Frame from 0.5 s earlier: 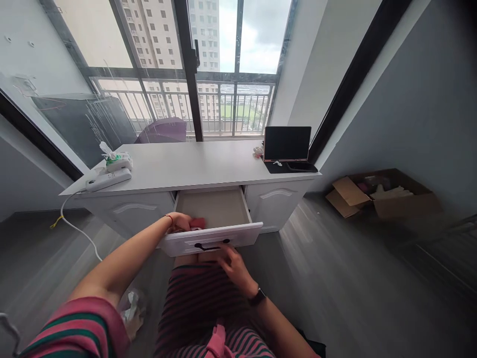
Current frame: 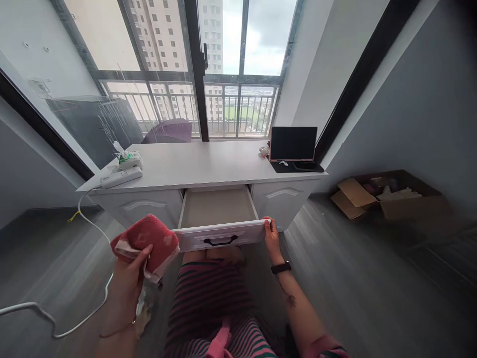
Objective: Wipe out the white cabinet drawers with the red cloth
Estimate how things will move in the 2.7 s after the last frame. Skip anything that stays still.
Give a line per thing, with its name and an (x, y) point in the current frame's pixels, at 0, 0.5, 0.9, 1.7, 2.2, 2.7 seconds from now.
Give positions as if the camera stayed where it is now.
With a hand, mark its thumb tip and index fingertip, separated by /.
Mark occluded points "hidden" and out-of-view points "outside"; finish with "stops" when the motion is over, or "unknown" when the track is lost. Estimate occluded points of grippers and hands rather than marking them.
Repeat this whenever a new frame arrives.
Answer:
red cloth: (148, 244) (188, 230) (210, 227) (228, 223) (256, 232) hidden
left hand: (152, 248)/(138, 229) (205, 239)/(201, 222) (222, 235)/(215, 221) (238, 232)/(235, 220) (253, 241)/(264, 232) unknown
right hand: (267, 220)/(263, 219) (265, 216)/(261, 220) (260, 217)/(262, 205) (259, 221)/(251, 210) (261, 210)/(254, 214) (259, 212)/(253, 215)

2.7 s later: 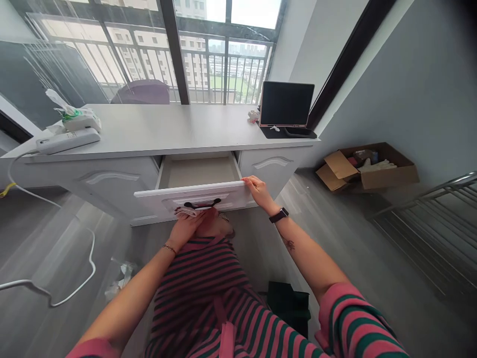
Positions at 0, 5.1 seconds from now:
white drawer with black handle: (197, 189) (199, 169)

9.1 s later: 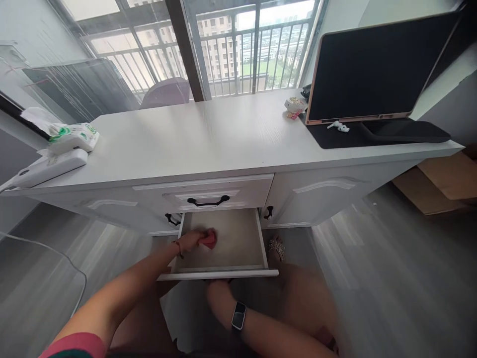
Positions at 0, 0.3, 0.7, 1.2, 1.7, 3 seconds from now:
red cloth: (209, 239) (203, 257) (146, 281) (158, 319) (178, 257) (191, 260)
white drawer with black handle: (221, 249) (219, 251) (214, 258) (215, 245) (216, 237) (216, 240)
left hand: (199, 245)/(207, 242) (197, 266)/(199, 264) (145, 299)/(148, 282) (142, 324)/(146, 307) (192, 253)/(184, 252) (196, 252)/(197, 250)

